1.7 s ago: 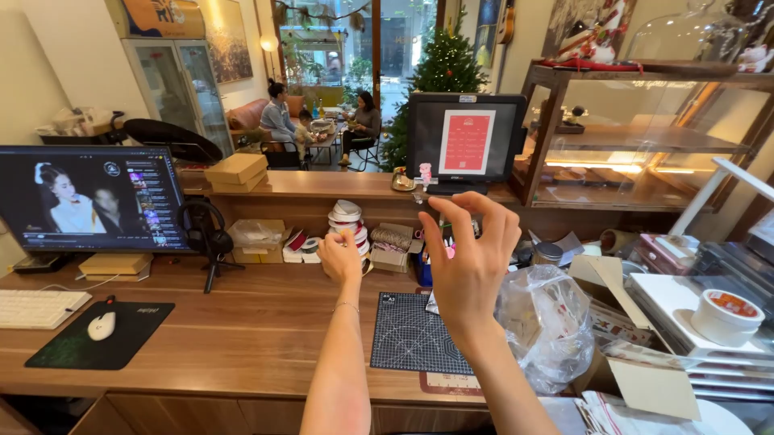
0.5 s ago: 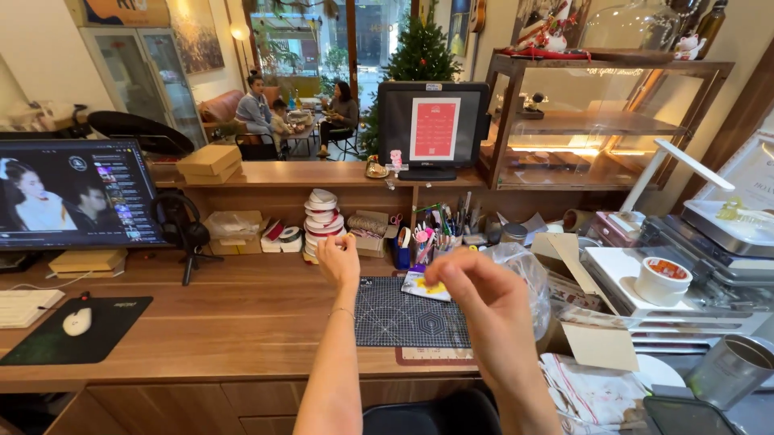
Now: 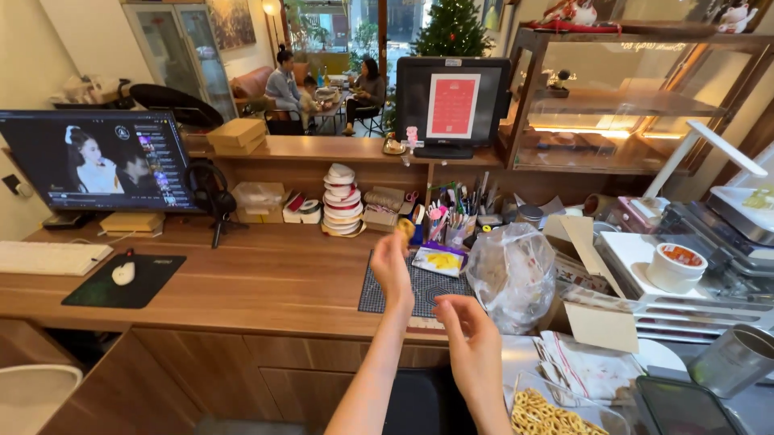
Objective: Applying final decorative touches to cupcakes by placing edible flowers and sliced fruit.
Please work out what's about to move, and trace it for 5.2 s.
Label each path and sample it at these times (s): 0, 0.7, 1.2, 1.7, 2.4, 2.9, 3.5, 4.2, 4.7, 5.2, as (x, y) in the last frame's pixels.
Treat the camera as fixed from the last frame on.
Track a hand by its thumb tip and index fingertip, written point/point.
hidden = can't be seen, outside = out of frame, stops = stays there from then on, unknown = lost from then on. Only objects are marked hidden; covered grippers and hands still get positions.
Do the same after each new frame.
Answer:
small golden pretzel: (404, 228) (391, 297) (316, 229) (260, 218) (309, 251) (602, 395) outside outside outside outside
small golden pretzel: hidden (379, 297) (310, 254) (245, 213) (303, 250) (529, 334) outside outside outside outside
left hand: (396, 233)/(404, 240) (382, 304)/(381, 297) (309, 236)/(317, 231) (247, 220)/(259, 213) (303, 256)/(307, 255) (518, 338)/(531, 342) outside outside outside outside
right hand: (444, 304)/(435, 303) (395, 305)/(398, 304) (319, 313)/(325, 285) (281, 328)/(295, 302) (316, 255)/(317, 245) (607, 410)/(636, 406) outside outside outside outside

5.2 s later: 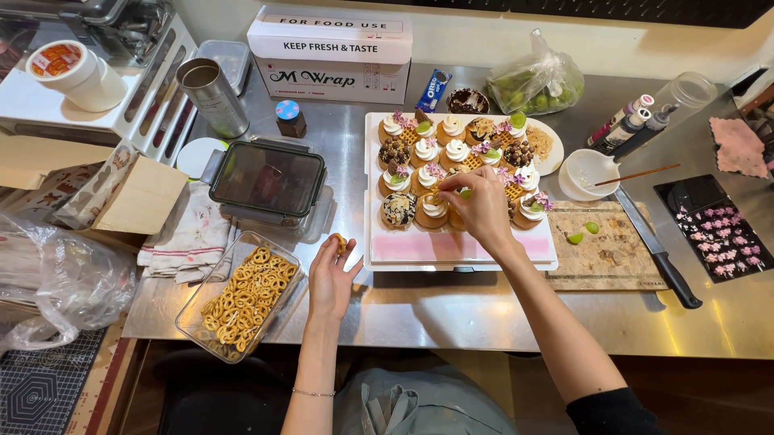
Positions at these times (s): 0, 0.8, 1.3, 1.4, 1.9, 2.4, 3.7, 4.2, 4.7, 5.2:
small golden pretzel: (340, 243) (405, 201) (513, 84) (499, 93) (458, 121) (453, 126) (446, 128) stops
clear tub of pretzels: (243, 296) (243, 296) (243, 296) (243, 296) (243, 296) (243, 296) (231, 304) (191, 346) (191, 346) (211, 342)
dark snap-lock lid: (267, 180) (267, 180) (267, 180) (267, 180) (267, 180) (267, 180) (283, 176) (241, 198) (227, 298) (227, 296)
left hand: (334, 241)/(338, 237) (418, 208)/(392, 181) (349, 193)/(358, 184) (334, 220)/(333, 209) (348, 244)/(355, 235) (348, 248)/(354, 240) (193, 333)/(191, 331) (108, 317)/(127, 303) (180, 337)/(166, 341) (167, 330)/(159, 331)
right hand: (440, 195)/(441, 189) (452, 184)/(438, 161) (514, 90)/(518, 74) (501, 97)/(502, 79) (458, 116)/(462, 112) (455, 122)/(460, 118) (320, 187)/(341, 194) (296, 191)/(299, 188) (283, 271)/(287, 267) (271, 270)/(273, 250)

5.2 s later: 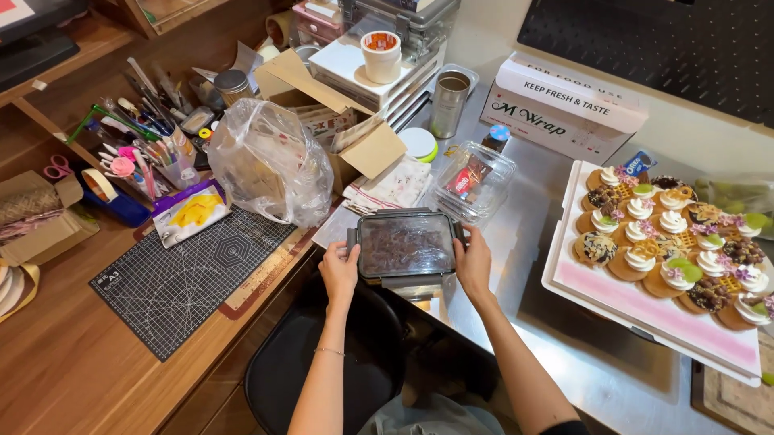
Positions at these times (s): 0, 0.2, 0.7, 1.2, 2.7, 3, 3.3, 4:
clear tub of pretzels: (409, 266) (402, 264) (393, 259) (380, 260) (404, 263) stops
dark snap-lock lid: (406, 245) (400, 247) (391, 247) (381, 250) (400, 240) stops
clear clamshell box for chocolate packet: (472, 180) (472, 180) (472, 180) (472, 180) (403, 235) (400, 237) stops
red-brown chocolate packet: (466, 179) (466, 179) (466, 179) (466, 179) (387, 232) (386, 225) (383, 217) (397, 227)
left hand: (356, 247)/(347, 245) (365, 249)/(351, 234) (376, 237)/(362, 205) (382, 282)/(402, 261) (390, 243)/(382, 229) (409, 245)/(387, 230) (397, 235)/(377, 219) (398, 233)/(378, 215)
right hand: (455, 241)/(463, 227) (439, 236)/(456, 251) (429, 249)/(445, 268) (397, 216)/(406, 223) (449, 247)/(444, 260) (496, 206)/(483, 206) (482, 199)/(478, 217) (410, 226)/(411, 227)

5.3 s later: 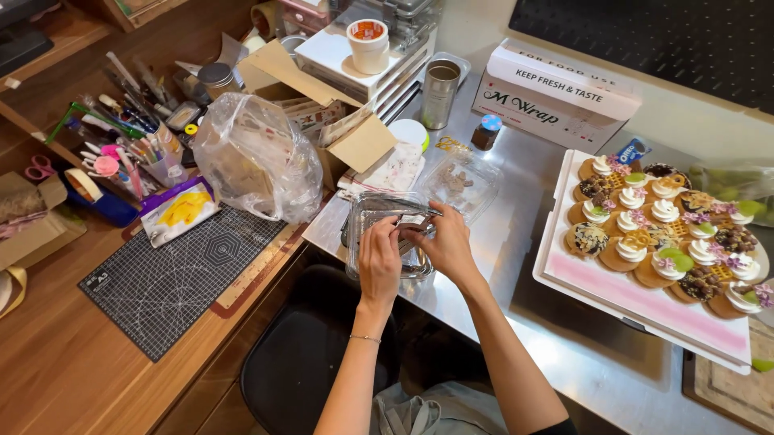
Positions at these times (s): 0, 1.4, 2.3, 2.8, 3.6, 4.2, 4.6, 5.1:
red-brown chocolate packet: (411, 225) (392, 229) hidden hidden (383, 238) stops
chocolate wafer piece: hidden (512, 250) outside outside (767, 384) outside outside outside
chocolate wafer piece: hidden hidden hidden hidden hidden outside (709, 348) (625, 288)
left hand: (397, 230)/(397, 227) (408, 233)/(395, 231) outside/(773, 394) outside (766, 400)/outside outside outside outside
right hand: (401, 236)/(422, 231) (516, 257)/(519, 258) outside outside outside outside outside outside

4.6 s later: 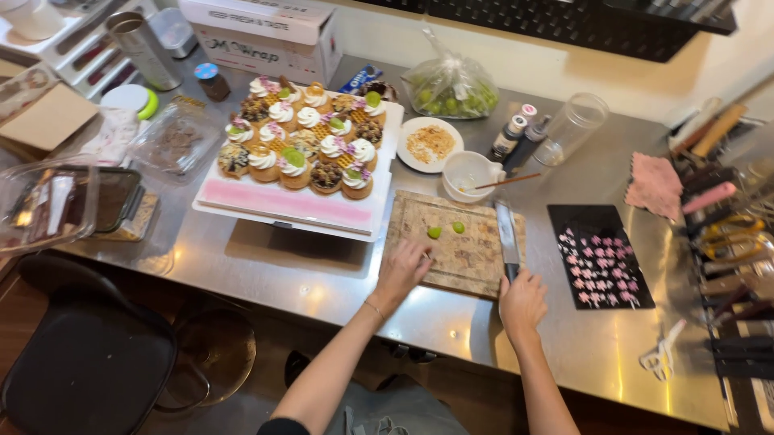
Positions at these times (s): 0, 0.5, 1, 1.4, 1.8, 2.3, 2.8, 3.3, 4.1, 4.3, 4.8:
chocolate wafer piece: (428, 255) (375, 239) (344, 60) (329, 80) (321, 83) (322, 89) stops
chocolate wafer piece: (350, 228) (254, 193) (142, 152) (173, 155) (169, 150) (168, 149) (189, 194) (221, 263) (407, 225) (322, 150) (266, 130)
left hand: (432, 264)/(432, 252) (357, 245)/(357, 227) (132, 138)/(128, 135) (160, 145)/(159, 146) (157, 141)/(152, 142) (156, 141)/(151, 142) (153, 164)/(177, 129) (211, 253)/(242, 227) (156, 196)/(141, 184) (146, 177)/(171, 181) (136, 174)/(166, 178)
right hand: (503, 278)/(521, 279) (378, 249)/(379, 234) (340, 61)/(344, 49) (327, 77)/(330, 73) (320, 82)/(322, 76) (320, 89)/(322, 83) (178, 140)/(180, 128) (218, 267)/(218, 261) (411, 218)/(424, 209) (319, 149)/(338, 141) (269, 134)/(272, 123)

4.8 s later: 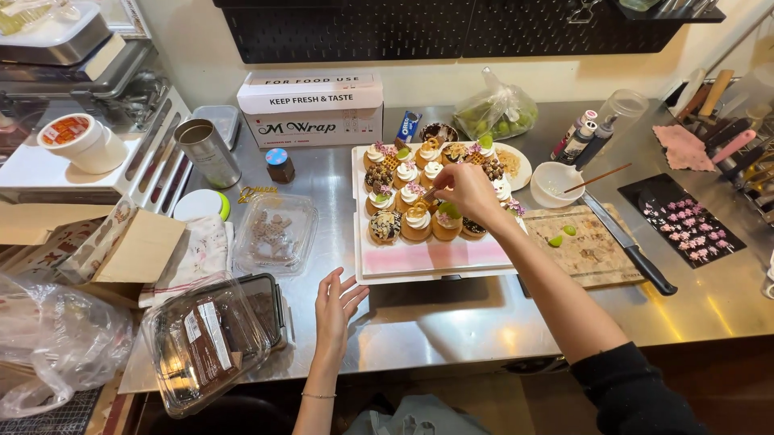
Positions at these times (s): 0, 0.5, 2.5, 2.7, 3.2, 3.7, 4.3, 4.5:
clear clamshell box for chocolate packet: (207, 343) (207, 343) (207, 343) (207, 343) (205, 347) (230, 383) (240, 343) (259, 339)
red-brown chocolate packet: (208, 341) (208, 341) (208, 341) (208, 341) (209, 347) (241, 381) (238, 340) (263, 335)
left hand: (331, 277)/(340, 271) (333, 276)/(345, 270) outside (528, 417)/(523, 394) (211, 393)/(163, 401) (199, 360)/(175, 365) (176, 357)/(183, 353) (211, 349)/(219, 345)
right hand: (435, 198)/(433, 188) (435, 202)/(429, 198) (630, 396)/(591, 401) (672, 376)/(607, 366) (497, 335)/(481, 321) (244, 375)/(258, 357) (258, 322)/(266, 295) (294, 344)/(293, 331)

